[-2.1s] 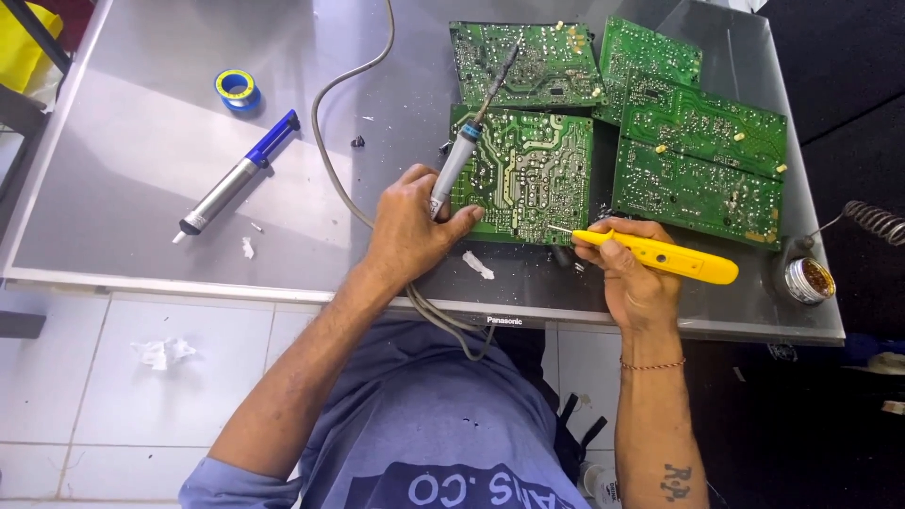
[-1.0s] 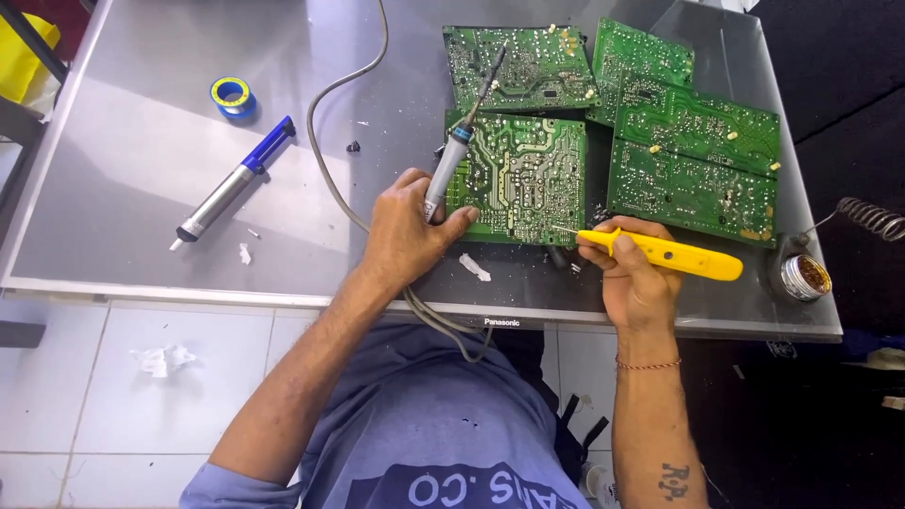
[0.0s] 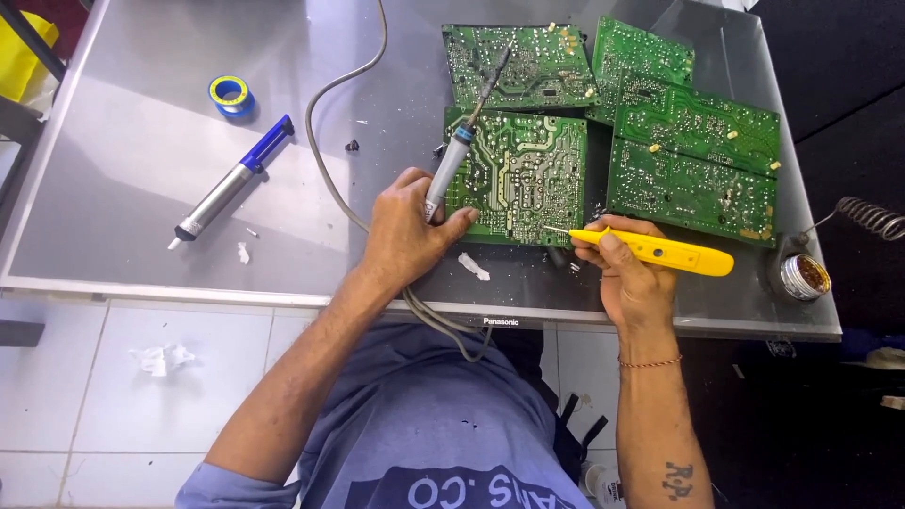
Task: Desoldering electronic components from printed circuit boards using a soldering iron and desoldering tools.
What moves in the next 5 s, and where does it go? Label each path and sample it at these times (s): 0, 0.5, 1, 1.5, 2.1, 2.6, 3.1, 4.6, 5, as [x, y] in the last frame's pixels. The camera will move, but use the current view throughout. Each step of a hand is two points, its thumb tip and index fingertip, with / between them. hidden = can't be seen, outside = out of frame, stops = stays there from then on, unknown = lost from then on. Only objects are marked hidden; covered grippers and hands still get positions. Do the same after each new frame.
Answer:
grey soldering iron: [454, 156] [453, 154] [454, 156] [454, 154] [455, 156] [453, 155] [442, 150] [385, 170] [382, 167]
yellow tester screwdriver: [646, 247] [643, 256] [638, 255] [615, 300] [592, 319] [660, 318] [706, 310] [693, 287] [688, 287]
left hand: [469, 215]/[434, 223] [468, 215]/[434, 224] [468, 216]/[434, 224] [470, 214]/[434, 223] [469, 213]/[435, 222] [467, 211]/[433, 222] [468, 203]/[432, 218] [429, 222]/[397, 252] [435, 221]/[421, 209]
right hand: [605, 239]/[608, 219] [600, 247]/[606, 224] [597, 253]/[599, 233] [568, 276]/[581, 254] [549, 286]/[561, 262] [607, 276]/[630, 250] [662, 266]/[689, 255] [706, 290]/[675, 261] [731, 288]/[670, 260]

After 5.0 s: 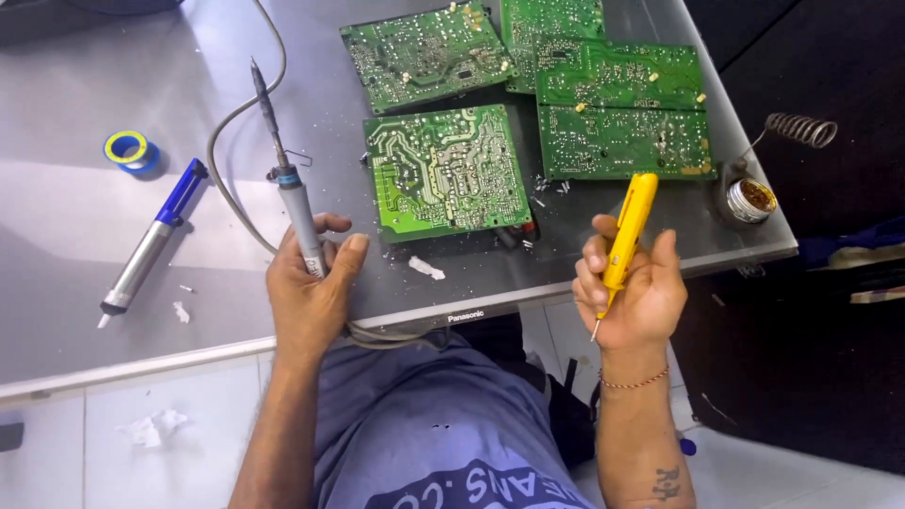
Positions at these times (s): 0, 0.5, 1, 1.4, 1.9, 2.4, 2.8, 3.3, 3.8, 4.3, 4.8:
yellow tester screwdriver: [625, 243] [618, 247] [603, 257] [609, 254] [605, 254] [615, 240] [600, 248] [636, 227] [613, 238] [614, 223] [605, 226]
left hand: [365, 239]/[348, 229] [360, 241]/[344, 234] [358, 243]/[340, 235] [357, 243]/[341, 235] [359, 243]/[341, 237] [360, 242]/[342, 236] [360, 242]/[343, 239] [361, 249]/[336, 287] stops
right hand: [666, 235]/[602, 221] [619, 260]/[592, 226] [627, 269]/[605, 228] [635, 265]/[615, 232] [632, 264]/[611, 221] [626, 253]/[622, 210] [609, 263]/[602, 221] [638, 232]/[642, 199] [618, 250]/[631, 220] [635, 230]/[630, 197] [634, 230]/[639, 207]

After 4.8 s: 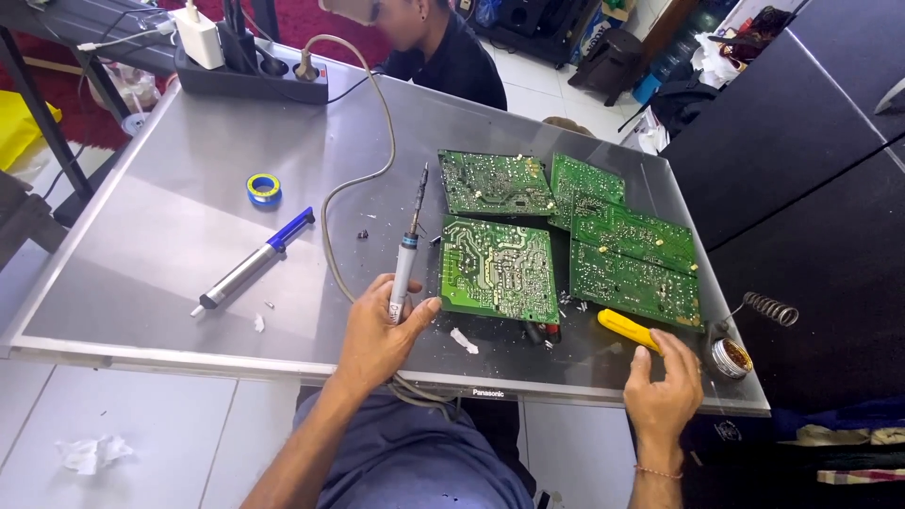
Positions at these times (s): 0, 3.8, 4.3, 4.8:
yellow tester screwdriver: [633, 332] [658, 337] stops
left hand: [437, 299]/[406, 329] [426, 287]/[415, 322] [425, 287]/[415, 324] [427, 287]/[423, 317]

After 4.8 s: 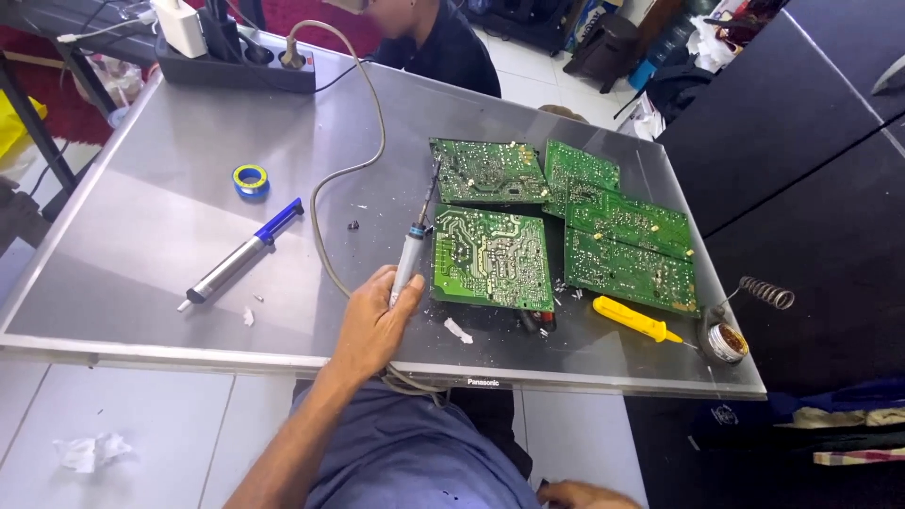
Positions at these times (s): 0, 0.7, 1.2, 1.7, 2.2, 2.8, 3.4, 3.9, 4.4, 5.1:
grey soldering iron: [412, 247] [565, 311] [648, 266] [609, 228] [587, 215] [575, 220] [565, 233] [568, 242] [565, 227] [573, 243]
blue and silver desoldering pump: [245, 252] [245, 252] [245, 252] [245, 252] [268, 237] [410, 157] [409, 173] [413, 175] [401, 184] [429, 209]
left hand: [418, 278]/[415, 309] [547, 351]/[519, 370] [509, 309]/[500, 249] [450, 189]/[439, 190] [293, 251]/[248, 239] [422, 148]/[410, 135] [437, 174]/[427, 174] [438, 176]/[426, 174] [424, 179]/[415, 181] [453, 214]/[447, 215]
right hand: outside [531, 353]/[542, 313] [662, 293]/[657, 241] [596, 214]/[594, 216] [580, 202]/[576, 206] [572, 204]/[561, 209] [561, 221]/[548, 222] [558, 231]/[564, 235] [547, 233]/[551, 216] [562, 235]/[562, 232]

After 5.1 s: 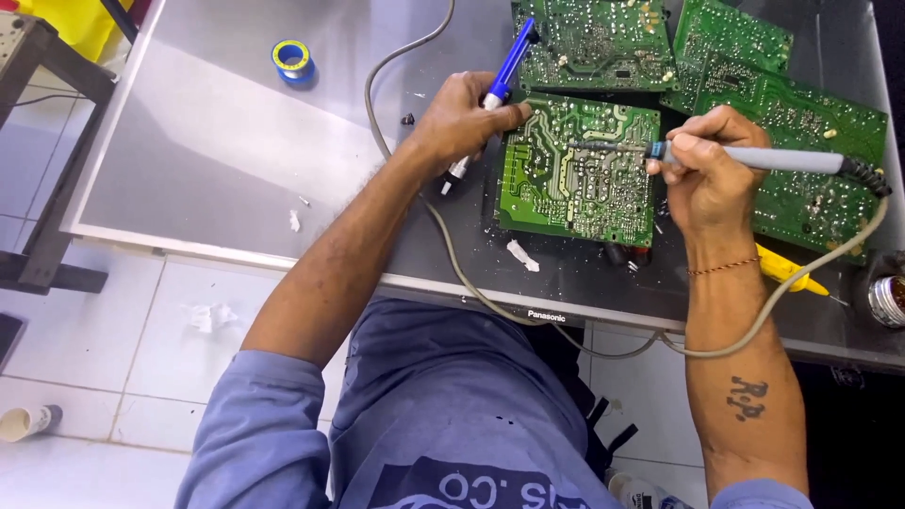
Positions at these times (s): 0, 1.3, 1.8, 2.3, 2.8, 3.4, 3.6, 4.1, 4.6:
grey soldering iron: [693, 154] [687, 152] [686, 153] [676, 154] stops
left hand: [525, 110]/[518, 112] [532, 106]/[504, 109] [533, 105]/[497, 109] [523, 118]/[498, 124] stops
right hand: [678, 142]/[679, 139] [670, 138]/[675, 144] [670, 137]/[677, 144] [653, 140]/[658, 145] stops

